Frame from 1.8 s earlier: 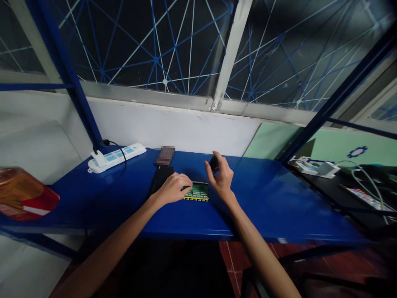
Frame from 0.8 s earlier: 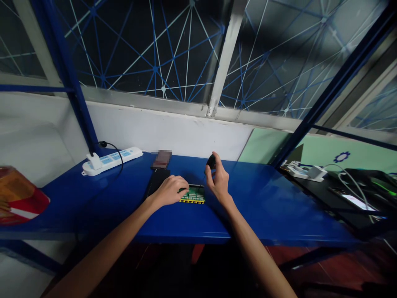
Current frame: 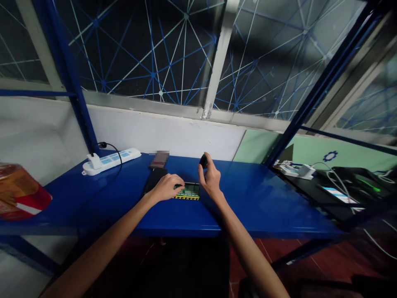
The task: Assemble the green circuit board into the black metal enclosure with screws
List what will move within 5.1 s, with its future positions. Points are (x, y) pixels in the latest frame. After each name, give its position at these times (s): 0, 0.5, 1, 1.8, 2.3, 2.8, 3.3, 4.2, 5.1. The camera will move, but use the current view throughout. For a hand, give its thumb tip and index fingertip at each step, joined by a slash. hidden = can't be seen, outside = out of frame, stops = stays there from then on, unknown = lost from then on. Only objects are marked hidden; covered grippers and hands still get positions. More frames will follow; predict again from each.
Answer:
left hand: (185, 186)/(186, 189) (184, 186)/(186, 189) (185, 187)/(186, 188) (183, 184)/(184, 186) (182, 179)/(182, 181) (176, 165)/(177, 167) (177, 168)/(178, 169) (177, 168)/(178, 169) (179, 171)/(179, 173)
right hand: (200, 166)/(205, 153) (200, 162)/(204, 149) (194, 159)/(199, 149) (200, 161)/(204, 149) (197, 162)/(204, 149) (198, 163)/(205, 149) stops

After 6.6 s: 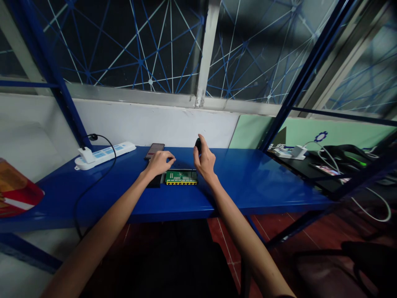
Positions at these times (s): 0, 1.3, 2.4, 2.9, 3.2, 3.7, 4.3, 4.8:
black and green screwdriver: (198, 148) (196, 148) (202, 147) (202, 148) (201, 147) (201, 147) (192, 149) (189, 150)
left hand: (175, 159)/(176, 160) (175, 159)/(176, 161) (181, 162)/(182, 163) (181, 162)/(182, 163) (182, 162)/(182, 163) (184, 164)/(183, 164) (186, 175)/(184, 176) (184, 176)/(182, 176)
right hand: (196, 149)/(200, 133) (194, 150)/(197, 135) (201, 143)/(213, 135) (201, 143)/(213, 135) (201, 144)/(213, 135) (199, 144)/(211, 134) (188, 150)/(196, 135) (184, 152)/(191, 138)

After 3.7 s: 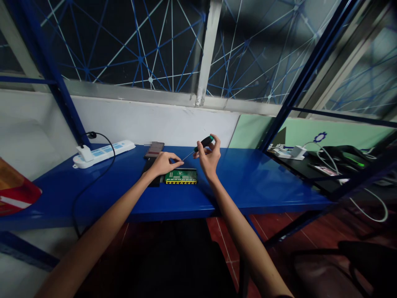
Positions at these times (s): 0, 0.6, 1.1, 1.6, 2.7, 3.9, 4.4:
black and green screwdriver: (201, 147) (192, 148) (189, 150) (187, 151) stops
left hand: (183, 163)/(183, 163) (185, 174)/(184, 175) (183, 176)/(182, 176) (182, 177)/(182, 176) (183, 175)/(183, 176) (184, 176)/(185, 176) (183, 174)/(185, 173)
right hand: (199, 143)/(211, 134) (188, 149)/(197, 134) (184, 151)/(191, 137) stops

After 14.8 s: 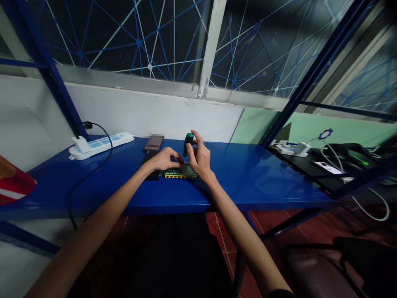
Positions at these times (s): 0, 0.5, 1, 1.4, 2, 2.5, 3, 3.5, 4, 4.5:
black and green screwdriver: (188, 145) (188, 145) (188, 145) (188, 145) (186, 145) (186, 145) (187, 144) (208, 138) (208, 142) (201, 141)
left hand: (184, 166)/(184, 166) (185, 166)/(185, 166) (184, 167)/(185, 167) (185, 167)/(186, 167) (183, 167)/(186, 167) (183, 167)/(186, 167) (182, 167)/(186, 167) (178, 153)/(182, 153) (183, 180)/(190, 163) (181, 180)/(189, 152)
right hand: (189, 146)/(192, 130) (189, 146)/(192, 130) (190, 145)/(192, 130) (190, 145)/(193, 129) (188, 146)/(191, 130) (187, 147)/(190, 131) (185, 148)/(190, 131) (206, 137)/(217, 126) (208, 138)/(214, 131) (202, 139)/(209, 130)

